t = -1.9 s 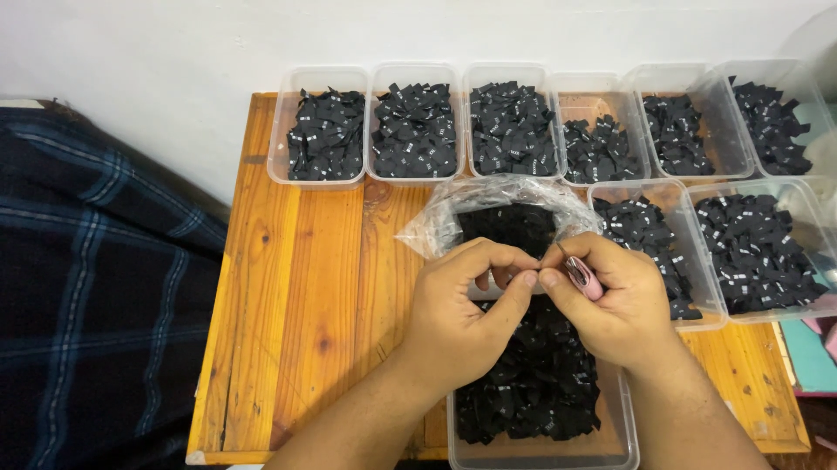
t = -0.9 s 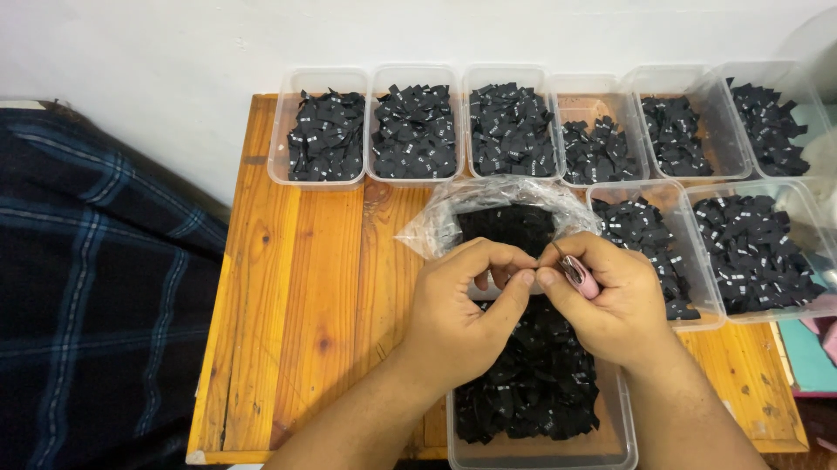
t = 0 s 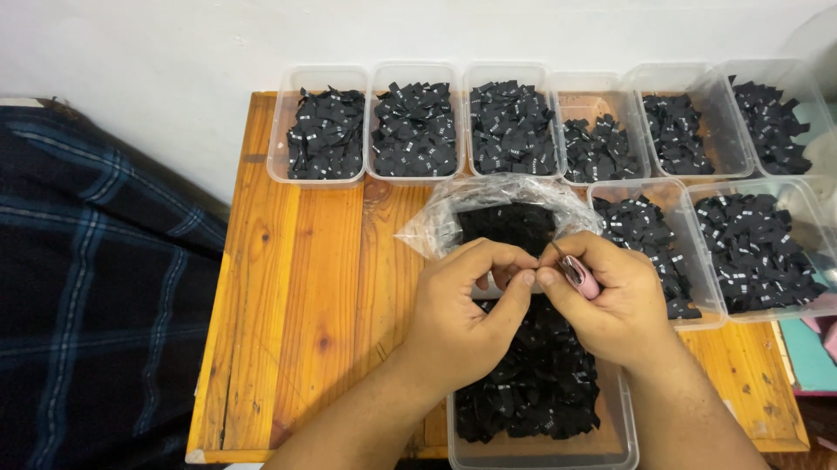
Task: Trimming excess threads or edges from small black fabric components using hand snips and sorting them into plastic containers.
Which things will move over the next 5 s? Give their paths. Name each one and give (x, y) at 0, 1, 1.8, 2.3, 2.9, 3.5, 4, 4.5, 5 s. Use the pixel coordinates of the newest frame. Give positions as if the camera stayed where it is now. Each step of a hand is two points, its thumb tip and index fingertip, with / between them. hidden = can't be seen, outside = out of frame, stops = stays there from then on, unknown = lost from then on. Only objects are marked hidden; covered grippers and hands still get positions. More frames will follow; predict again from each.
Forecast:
pink thread snips: (575, 273) (575, 273) (585, 272) (589, 273) (589, 274) (589, 276) (596, 270) (599, 272) (603, 273)
left hand: (531, 274)/(539, 270) (530, 273)/(539, 271) (531, 275)/(536, 252) (533, 273)/(535, 253) (537, 276)/(542, 263) (540, 279)/(541, 268) (533, 278)/(541, 254) stops
right hand: (543, 273)/(545, 271) (544, 273)/(546, 272) (548, 270)/(549, 267) (551, 271)/(551, 265) (548, 275)/(551, 270) (546, 279)/(551, 270) (554, 273)/(557, 261) (552, 268)/(558, 265) (558, 266)/(559, 266)

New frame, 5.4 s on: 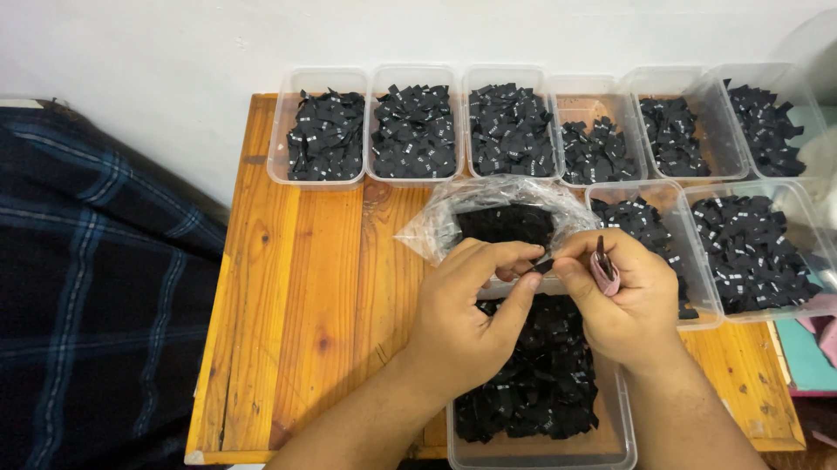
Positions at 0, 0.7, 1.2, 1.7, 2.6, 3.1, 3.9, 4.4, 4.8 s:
right hand: (562, 259)/(563, 262) (548, 272)/(550, 268) (554, 267)/(557, 265) (551, 268)/(554, 269) (557, 265)/(557, 265) (552, 266)/(557, 266) stops

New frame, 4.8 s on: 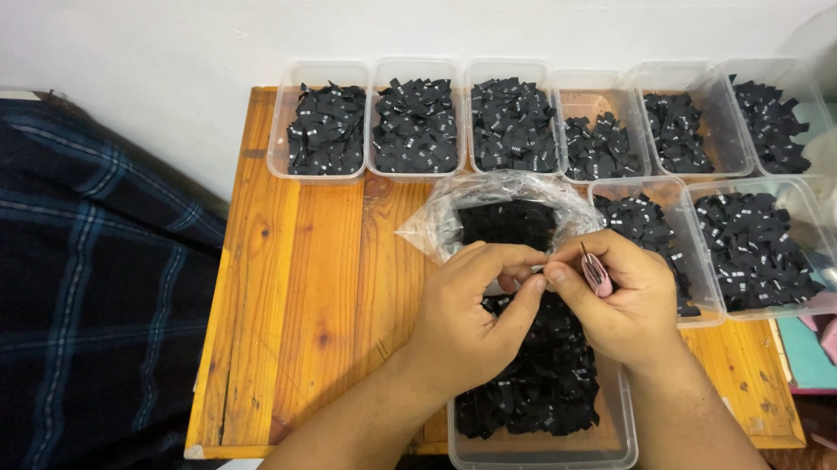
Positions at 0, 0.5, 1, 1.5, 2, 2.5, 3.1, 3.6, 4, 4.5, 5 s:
left hand: (542, 279)/(549, 265) (543, 279)/(547, 263) (541, 277)/(546, 270) (541, 276)/(545, 274) (540, 276)/(543, 277) (542, 278)/(543, 277) (543, 279)/(545, 277) (544, 279)/(544, 281) (540, 277)/(540, 280) (532, 273)/(537, 273) (532, 267)/(533, 276)

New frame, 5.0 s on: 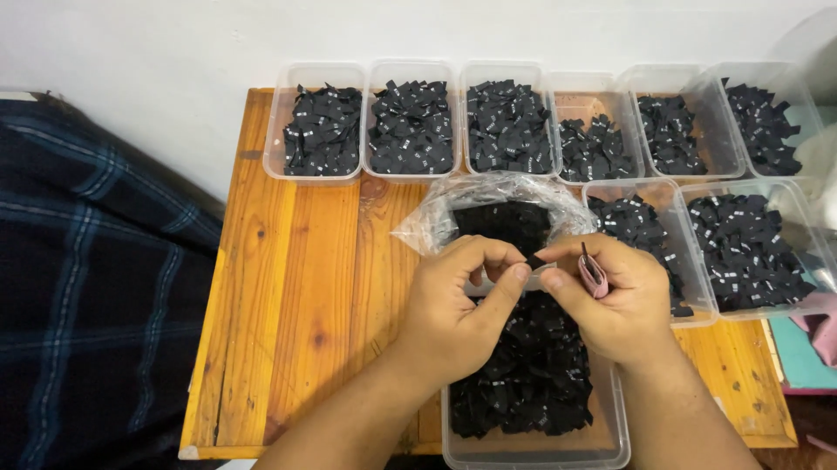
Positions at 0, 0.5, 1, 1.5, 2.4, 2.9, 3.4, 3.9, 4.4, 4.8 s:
pink thread snips: (591, 272) (596, 267) (602, 261) (608, 258) (592, 263) (567, 252) (546, 264) stops
small black fabric label: (535, 262) (534, 259) (541, 261) (541, 258) (533, 263) (514, 242) (497, 241) stops
left hand: (523, 267)/(525, 275) (520, 264)/(524, 271) (531, 270)/(529, 278) (523, 259)/(529, 257) (543, 273)/(544, 257) (511, 248)/(519, 238) (496, 240)/(508, 242) stops
right hand: (546, 270)/(550, 257) (548, 264)/(549, 252) (559, 245)/(560, 247) (560, 245)/(563, 248) (540, 256)/(547, 255) (577, 260)/(536, 243) (537, 263)/(531, 247) (538, 262)/(533, 252) (541, 260)/(533, 252) (547, 259)/(538, 251)

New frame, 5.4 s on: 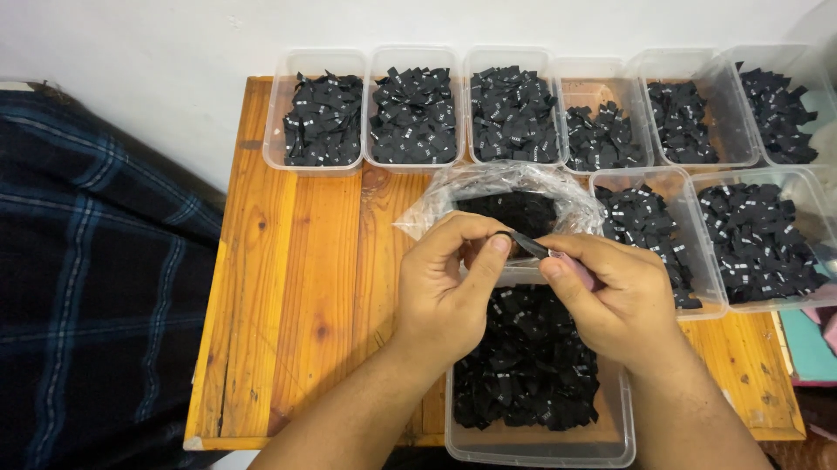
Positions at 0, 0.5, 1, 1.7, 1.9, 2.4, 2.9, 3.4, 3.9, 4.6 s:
pink thread snips: (553, 257) (555, 255) (560, 248) (565, 239) (552, 253) (547, 256) (547, 257) (548, 258) (575, 225) (703, 200)
small black fabric label: (504, 234) (506, 234) (504, 229) (508, 231) (507, 234) (506, 238) (506, 237) (506, 237) (503, 218) (469, 154)
left hand: (505, 235)/(514, 242) (507, 233)/(516, 240) (506, 234)/(511, 217) (501, 239)/(500, 233) (500, 241)/(490, 240) (501, 239)/(486, 238) (504, 240)/(489, 239) (505, 242)/(489, 238) (495, 232)/(500, 219) (460, 168)/(450, 151)
right hand: (553, 256)/(543, 248) (551, 254)/(544, 245) (561, 250)/(549, 241) (562, 243)/(547, 229) (549, 253)/(536, 241) (547, 261)/(533, 250) (544, 258)/(531, 247) (544, 258)/(532, 249) (588, 233)/(560, 222) (691, 219)/(652, 189)

